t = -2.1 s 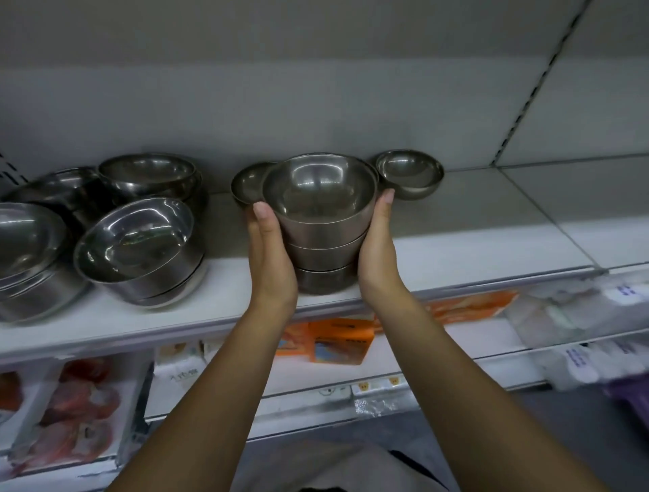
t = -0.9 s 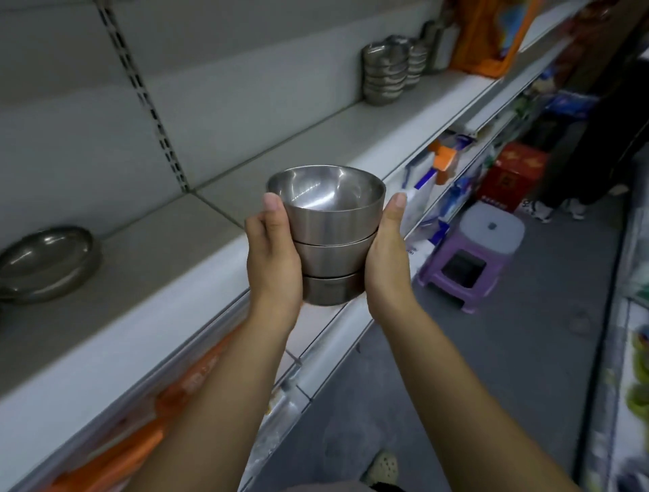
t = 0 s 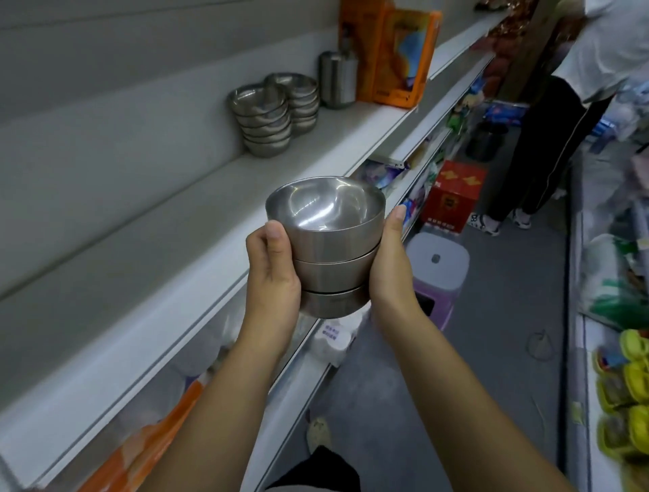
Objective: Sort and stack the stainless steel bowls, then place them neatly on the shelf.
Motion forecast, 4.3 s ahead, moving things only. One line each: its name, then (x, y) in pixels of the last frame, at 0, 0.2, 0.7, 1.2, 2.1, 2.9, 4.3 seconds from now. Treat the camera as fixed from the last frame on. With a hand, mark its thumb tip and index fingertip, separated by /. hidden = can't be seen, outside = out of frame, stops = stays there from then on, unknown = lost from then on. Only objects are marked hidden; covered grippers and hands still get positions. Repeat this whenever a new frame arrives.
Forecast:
stack of three deep steel bowls: (328, 246) (338, 178) (370, 127) (377, 92) (343, 89) (331, 89) (323, 87)
left hand: (268, 223)/(287, 226) (290, 148)/(304, 159) (358, 101)/(341, 119) (391, 113)/(356, 92) (364, 104)/(320, 89) (351, 109)/(312, 90) (333, 117)/(321, 123)
right hand: (391, 207)/(341, 222) (393, 145)/(351, 163) (406, 99)/(377, 114) (397, 67)/(380, 82) (361, 75)/(350, 78) (351, 84)/(345, 95) (343, 96)/(348, 110)

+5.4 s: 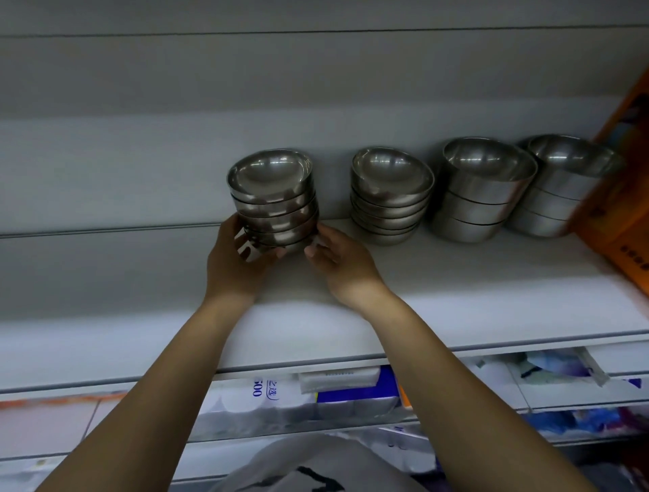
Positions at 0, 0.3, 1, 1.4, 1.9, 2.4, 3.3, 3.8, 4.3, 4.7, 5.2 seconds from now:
stack of three deep steel bowls: (481, 189) (481, 189) (481, 189) (481, 189) (481, 189) (478, 189) (463, 190) (463, 190) hidden hidden hidden
stack of small shallow steel bowls: (389, 195) (389, 195) (389, 195) (371, 197) (370, 196) (370, 196) (370, 196) (370, 196) hidden hidden hidden
left hand: (279, 252)/(247, 217) (293, 256)/(269, 260) (371, 244)/(353, 211) (359, 247)/(342, 216) (437, 265)/(414, 246) (451, 236)/(428, 211) (418, 288)/(396, 257) (159, 338)/(141, 302) outside outside outside
right hand: (306, 248)/(314, 224) (356, 254)/(363, 248) (402, 259)/(414, 214) (391, 260)/(398, 217) (469, 269)/(484, 247) (484, 234)/(491, 219) (468, 270)/(498, 249) (218, 323)/(259, 283) outside outside outside

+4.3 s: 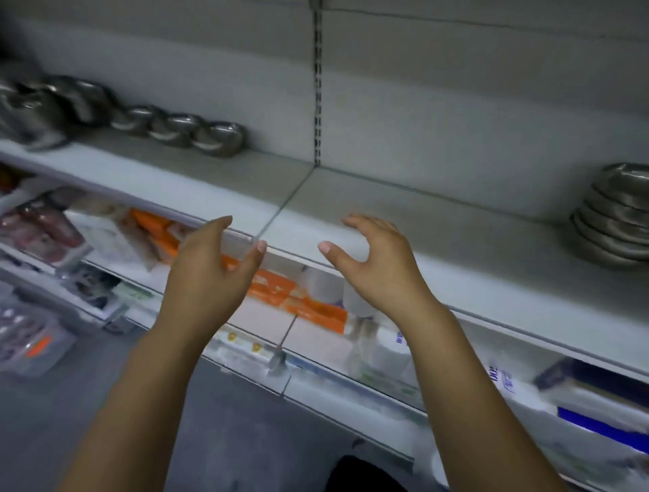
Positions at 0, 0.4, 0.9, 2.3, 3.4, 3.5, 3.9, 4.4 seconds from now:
shallow steel bowl: (219, 138) (219, 138) (206, 130) (168, 124) (158, 147) (157, 147) (157, 147) (139, 159)
shallow steel bowl: (175, 129) (175, 129) (175, 129) (143, 149) (129, 160) stops
shallow steel bowl: (136, 120) (136, 120) (136, 120) (136, 120) (136, 117) (140, 118) (108, 89) (135, 129)
left hand: (260, 245)/(230, 220) (129, 204)/(112, 197) (108, 145)/(94, 141) (134, 140)/(139, 142) (124, 118)/(127, 123) (128, 121)/(134, 123) (97, 99)/(95, 98) (110, 116)/(116, 123)
right hand: (323, 243)/(340, 218) (195, 185)/(212, 166) (184, 144)/(196, 132) (143, 137)/(143, 133) (134, 128)/(173, 128) (133, 127)/(172, 128) (143, 121)/(171, 128) (157, 113)/(165, 122)

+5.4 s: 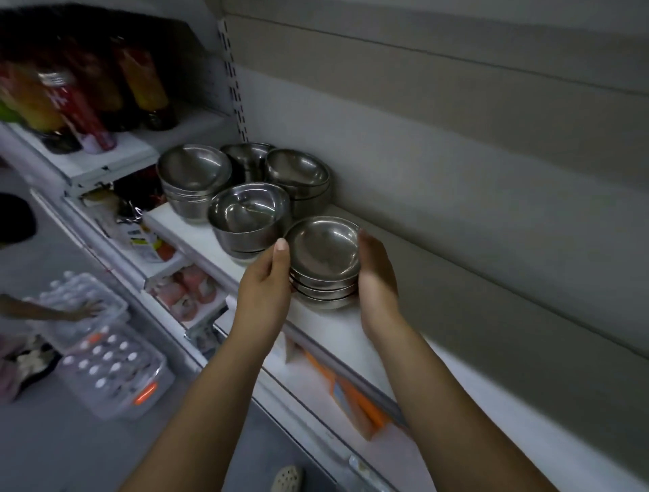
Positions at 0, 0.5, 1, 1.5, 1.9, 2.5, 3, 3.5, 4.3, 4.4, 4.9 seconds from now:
shallow steel bowl: (324, 253) (325, 254) (325, 254) (325, 254) (325, 254) (325, 254) (317, 288) (320, 291) (320, 288) (321, 287) (325, 283)
rounded steel bowl: (297, 169) (297, 169) (291, 167) (291, 150) (307, 195) (326, 245) (326, 246) (325, 247) (325, 245) (324, 245) (320, 258)
shallow steel bowl: (306, 193) (306, 193) (306, 193) (306, 193) (306, 193) (306, 193) (296, 181) (297, 179) (309, 160) (314, 162) (331, 208)
left hand: (280, 239)/(307, 248) (227, 228)/(235, 243) (239, 203)/(230, 199) (240, 202)/(233, 197) (259, 223)/(252, 210) (330, 292)/(277, 222) (341, 294)/(283, 221) (340, 294)/(282, 222) (341, 297)/(283, 220) (341, 297)/(283, 219) (323, 277)/(268, 213)
right hand: (364, 232)/(347, 234) (355, 208)/(353, 206) (282, 179)/(288, 182) (302, 156)/(297, 154) (328, 207)/(318, 203) (350, 240)/(338, 242) (319, 178)/(316, 181) (306, 193)/(307, 190) (331, 172)/(327, 169) (336, 173)/(331, 168) (359, 238)/(352, 224)

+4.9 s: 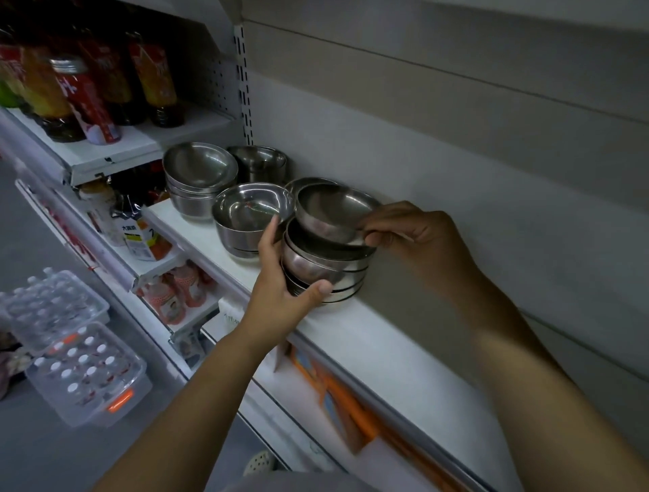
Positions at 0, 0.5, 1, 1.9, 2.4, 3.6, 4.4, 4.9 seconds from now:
shallow steel bowl: hidden (328, 297) (316, 298) (339, 333) outside hidden outside outside
shallow steel bowl: hidden (326, 307) (314, 305) (333, 339) outside hidden outside outside
shallow steel bowl: (330, 285) (329, 287) (323, 292) (347, 328) outside hidden outside outside
rounded steel bowl: (324, 261) (330, 266) (328, 273) (360, 312) outside hidden outside outside
shallow steel bowl: (336, 213) (334, 226) (336, 229) (391, 264) outside hidden outside outside
left hand: (331, 278)/(276, 213) (313, 251)/(285, 210) (314, 256)/(293, 218) (332, 255)/(352, 230) outside/(569, 429) unknown
right hand: (367, 241)/(361, 227) (385, 217)/(384, 199) (381, 224)/(340, 224) (446, 287)/(404, 266) outside unknown

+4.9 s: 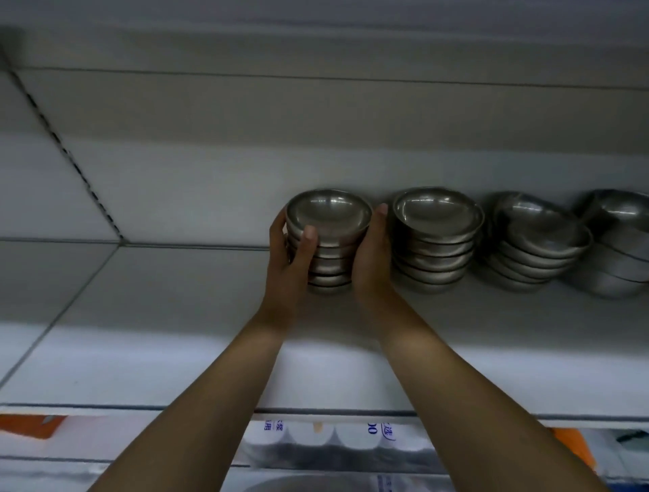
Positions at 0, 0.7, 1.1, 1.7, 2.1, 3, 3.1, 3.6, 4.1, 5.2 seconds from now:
shallow steel bowl: (329, 280) (333, 272) (328, 262) (328, 262) (328, 262) hidden hidden hidden hidden hidden
shallow steel bowl: (329, 289) (334, 282) (327, 275) (327, 275) (327, 275) hidden hidden hidden hidden hidden
shallow steel bowl: (329, 268) (333, 259) (329, 247) (329, 247) (329, 247) hidden hidden hidden hidden hidden
rounded steel bowl: (329, 253) (333, 246) (330, 231) (330, 231) (330, 231) hidden hidden hidden hidden hidden
shallow steel bowl: (328, 217) (332, 209) (332, 203) (332, 203) (332, 203) hidden hidden hidden hidden hidden
left hand: (314, 223)/(299, 205) (316, 221)/(310, 206) (299, 290)/(279, 269) (134, 402)/(112, 372) outside outside outside outside outside outside
right hand: (380, 210)/(347, 214) (391, 210)/(360, 209) (364, 273)/(365, 274) (207, 367)/(226, 327) outside outside outside outside outside outside

